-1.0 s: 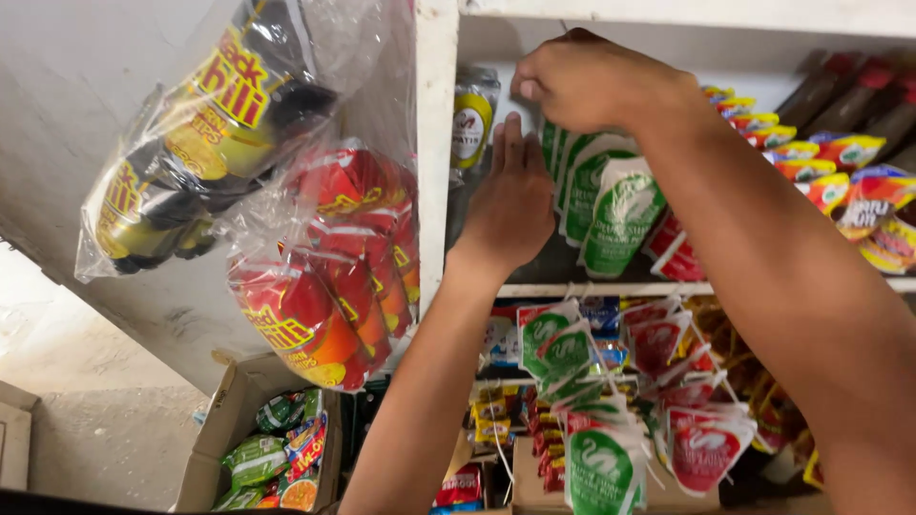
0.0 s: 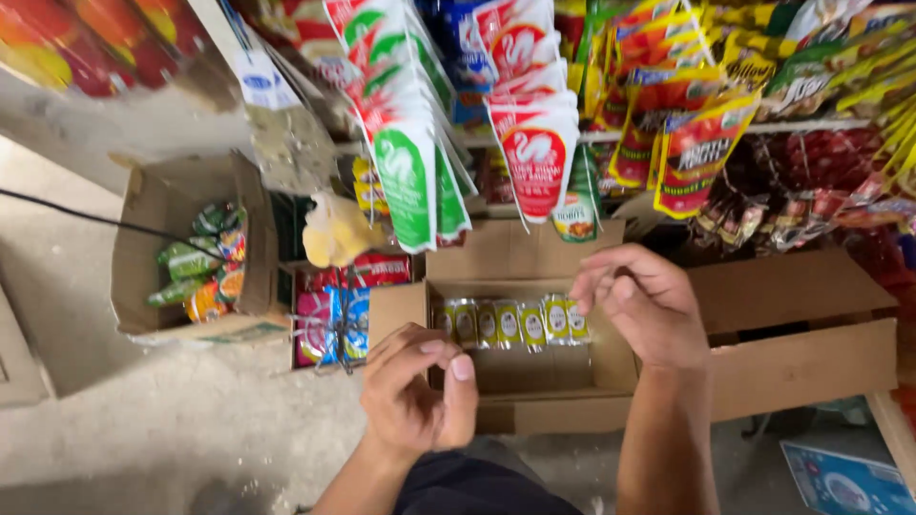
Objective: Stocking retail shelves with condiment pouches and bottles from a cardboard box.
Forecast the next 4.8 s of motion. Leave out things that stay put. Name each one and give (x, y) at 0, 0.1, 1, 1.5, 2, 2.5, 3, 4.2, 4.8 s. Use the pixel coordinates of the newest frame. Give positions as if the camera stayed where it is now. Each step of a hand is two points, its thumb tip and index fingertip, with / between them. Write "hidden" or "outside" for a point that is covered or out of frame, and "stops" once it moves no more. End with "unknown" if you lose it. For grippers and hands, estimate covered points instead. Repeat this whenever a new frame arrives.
yellow Silver Swan patis pouch: (465, 325) (465, 325) (465, 325) (473, 334) (494, 361) (435, 365) (266, 374) outside outside
left hand: (467, 356)/(443, 346) (471, 370)/(445, 361) (485, 346)/(487, 349) (474, 331)/(480, 340) (496, 370)/(475, 354) (444, 372)/(439, 358) (255, 381)/(270, 347) outside outside
right hand: (621, 287)/(590, 264) (610, 304)/(584, 290) (482, 365)/(481, 363) (477, 353)/(482, 353) (492, 382)/(499, 368) (447, 392)/(443, 364) (284, 397)/(279, 363) outside outside

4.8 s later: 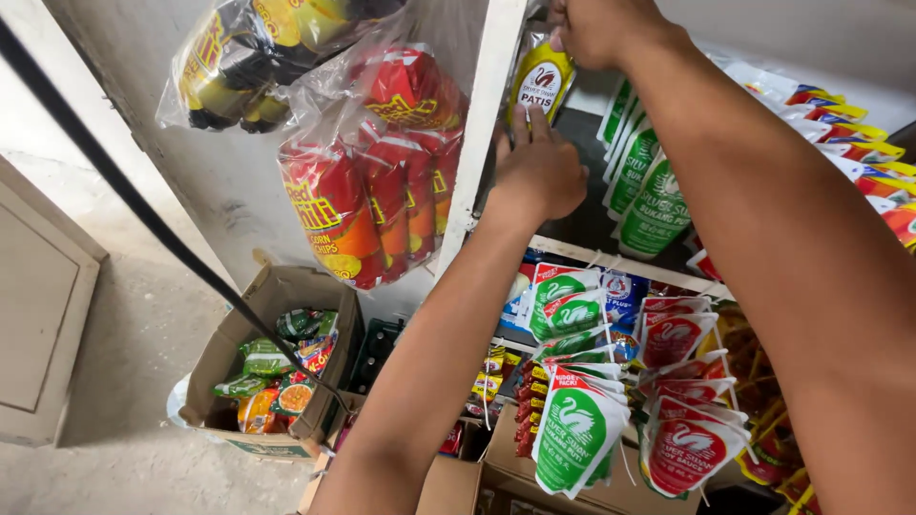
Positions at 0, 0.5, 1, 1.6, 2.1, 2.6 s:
yellow Silver Swan patis pouch: (540, 83) (542, 87) (537, 92) (543, 105) stops
left hand: (582, 172)/(548, 131) (580, 176)/(539, 122) (581, 183)/(552, 129) (564, 274)/(562, 270) (598, 281)/(587, 279) (594, 268)/(581, 272)
right hand: (550, 42)/(557, 27) (553, 52)/(554, 35) (557, 46)/(566, 34) (635, 252)/(642, 249) (600, 288)/(609, 314) (594, 285)/(591, 314)

